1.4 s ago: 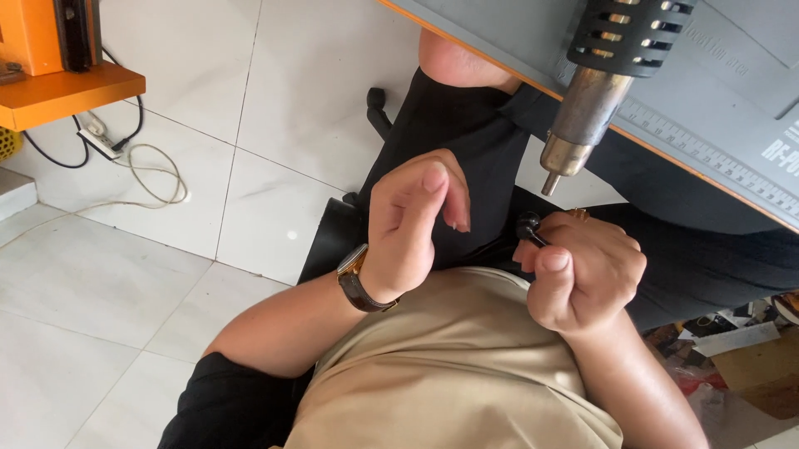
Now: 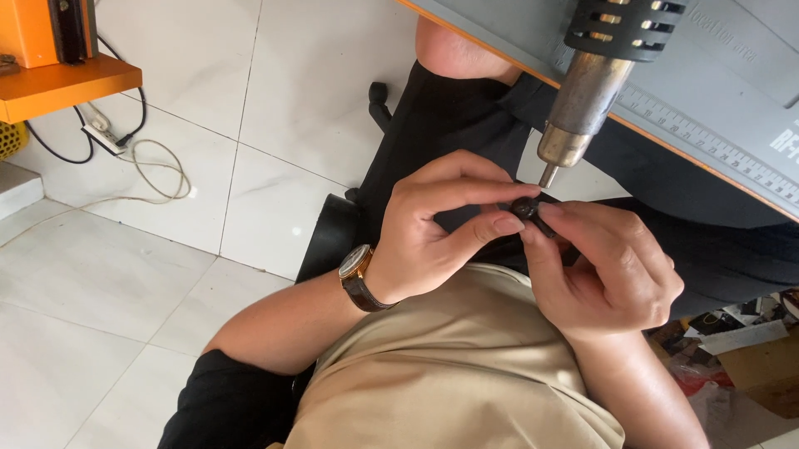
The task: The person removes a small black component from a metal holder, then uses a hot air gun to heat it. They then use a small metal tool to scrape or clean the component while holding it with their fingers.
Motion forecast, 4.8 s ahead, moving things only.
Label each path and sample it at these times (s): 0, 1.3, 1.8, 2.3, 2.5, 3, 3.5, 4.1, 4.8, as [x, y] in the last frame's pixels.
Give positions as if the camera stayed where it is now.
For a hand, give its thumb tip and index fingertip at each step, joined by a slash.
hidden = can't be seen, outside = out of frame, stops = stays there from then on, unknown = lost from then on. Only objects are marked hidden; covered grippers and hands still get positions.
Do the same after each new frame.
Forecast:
black wireless earbud: [527, 210] [506, 226] [513, 217] [541, 217] [542, 213] [526, 213] [540, 213] [519, 231] [534, 215]
left hand: [518, 219]/[531, 188] [512, 231]/[497, 227] [522, 230]/[486, 236] [475, 184]/[429, 224] [501, 201]/[479, 206] [517, 224]/[518, 196] [471, 179]/[501, 191] [513, 239]/[522, 210] [446, 176]/[492, 205]
right hand: [538, 214]/[552, 215] [516, 247]/[527, 209] [526, 235]/[533, 235] [585, 231]/[545, 243] [584, 228]/[543, 251] [524, 235]/[542, 224] [568, 230]/[547, 223] [532, 257]/[538, 233] [542, 249]/[548, 238]

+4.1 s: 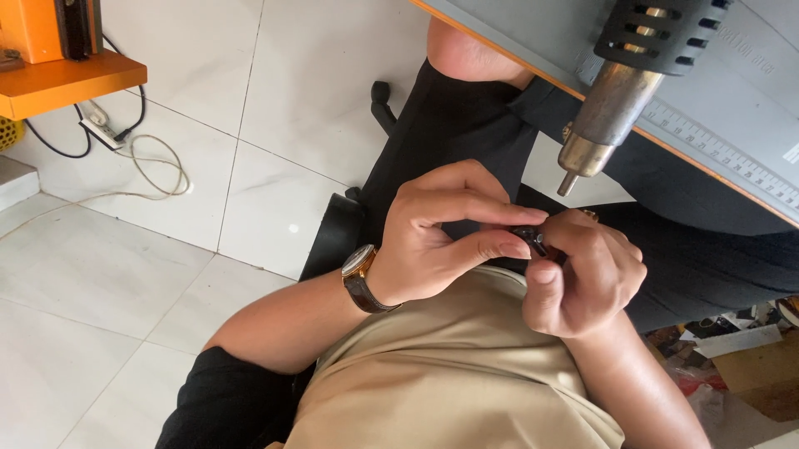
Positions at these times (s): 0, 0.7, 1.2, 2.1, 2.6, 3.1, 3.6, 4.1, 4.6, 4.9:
black wireless earbud: [531, 237] [545, 221] [533, 240] [560, 216] [532, 267] [538, 256] [542, 227] [540, 234] [517, 258] [511, 252]
left hand: [526, 245]/[535, 217] [463, 182]/[505, 211] [530, 263]/[539, 229] [487, 191]/[463, 239] [517, 267]/[549, 235] [524, 271]/[507, 257] [464, 219]/[433, 250] [468, 212]/[457, 181] [530, 282]/[525, 234] [530, 285]/[514, 234]
right hand: [544, 264]/[548, 239] [555, 256]/[558, 244] [549, 257]/[559, 221] [568, 241]/[569, 246] [572, 273]/[541, 281] [531, 260]/[531, 236] [545, 233]/[527, 255] [563, 226]/[527, 282] [540, 272]/[532, 239] [528, 270]/[531, 248]

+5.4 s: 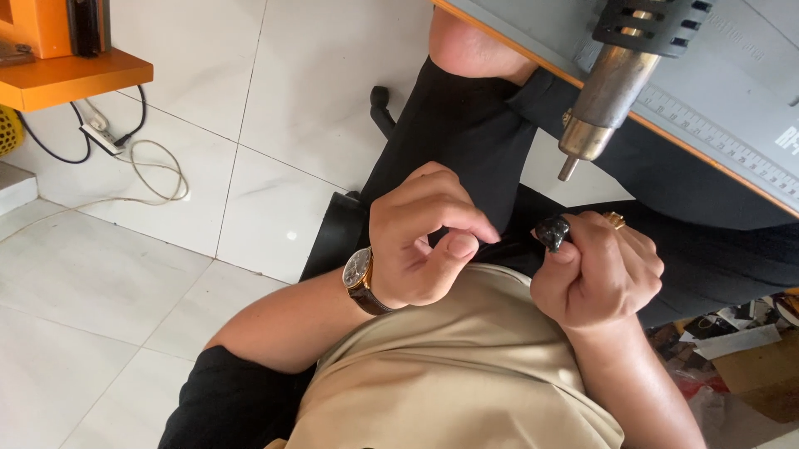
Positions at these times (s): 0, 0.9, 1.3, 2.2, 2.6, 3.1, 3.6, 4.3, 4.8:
black wireless earbud: [552, 232] [543, 231] [555, 227] [544, 266] [552, 245] [542, 209] [551, 227] [535, 310] [564, 220]
left hand: [468, 238]/[490, 243] [477, 227]/[508, 206] [491, 206]/[499, 219] [541, 280]/[556, 243] [435, 253]/[421, 252] [433, 213]/[428, 226] [441, 198]/[444, 181] [534, 313]/[546, 293] [475, 274]/[481, 233]
right hand: [573, 247]/[569, 227] [564, 252]/[560, 233] [571, 252]/[573, 230] [536, 280]/[548, 256] [557, 253]/[554, 241] [521, 220]/[539, 225] [521, 223]/[561, 248] [524, 308]/[518, 254] [553, 236]/[567, 241]

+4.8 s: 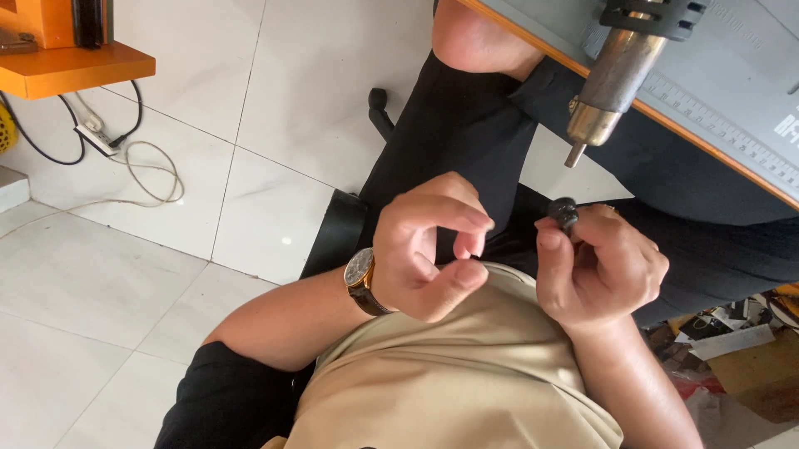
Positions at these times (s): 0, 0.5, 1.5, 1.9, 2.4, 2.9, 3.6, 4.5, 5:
black wireless earbud: [563, 213] [558, 200] [536, 289] [518, 269] [532, 292] [554, 211] [540, 258] [555, 205] [554, 224]
left hand: [479, 263]/[484, 223] [472, 218]/[472, 207] [532, 297]/[558, 270] [533, 290]/[545, 255] [527, 297]/[552, 281] [436, 181]/[479, 188] [533, 280]/[565, 242] [480, 204]/[505, 185] [529, 239]/[549, 207]
right hand: [553, 229]/[566, 235] [537, 204]/[559, 236] [540, 285]/[525, 286] [528, 287]/[530, 277] [553, 293]/[538, 267] [555, 219]/[560, 227] [558, 256]/[537, 266] [561, 220]/[567, 238] [576, 247]/[557, 256]

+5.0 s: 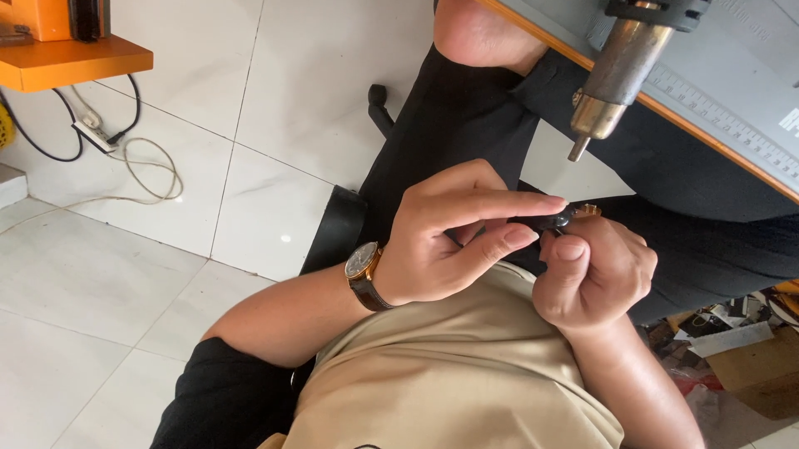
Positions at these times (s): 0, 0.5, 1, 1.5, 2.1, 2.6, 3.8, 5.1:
black wireless earbud: [556, 221] [559, 217] [542, 267] [531, 257] [558, 199] [535, 253] [556, 220] [513, 242]
hot air gun: [634, 51] [634, 51] [634, 51] [634, 51] [634, 51] [634, 51] [634, 51] outside
left hand: [530, 236]/[550, 204] [488, 206]/[504, 183] [528, 276]/[563, 253] [531, 276]/[549, 243] [501, 176]/[508, 175] [536, 270]/[561, 242] [493, 225]/[523, 196] unknown
right hand: [577, 244]/[558, 253] [580, 245]/[560, 245] [577, 273]/[552, 290] [558, 240]/[554, 240] [561, 211]/[563, 215] [550, 259]/[523, 264] [562, 241]/[559, 226] [512, 258]/[522, 252]

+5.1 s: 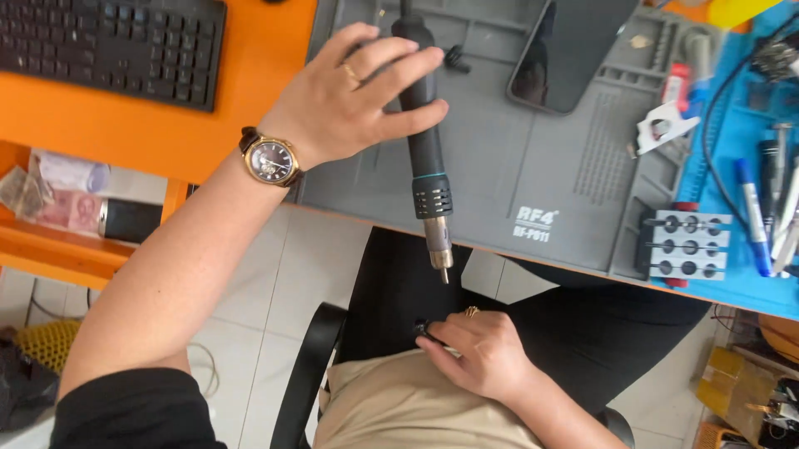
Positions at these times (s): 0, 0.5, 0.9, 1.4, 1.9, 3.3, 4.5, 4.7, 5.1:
black wireless earbud: [422, 328] [447, 330] [461, 324] [528, 335] [475, 294] [525, 334] [507, 327] [509, 326] [492, 281]
right hand: [421, 338]/[432, 335] [449, 340]/[457, 341] [468, 334]/[471, 336] [527, 338]/[531, 336] [484, 313]/[489, 301] [516, 344]/[532, 313] [545, 335]/[512, 346] [531, 341]/[534, 355] [546, 345]/[534, 324]

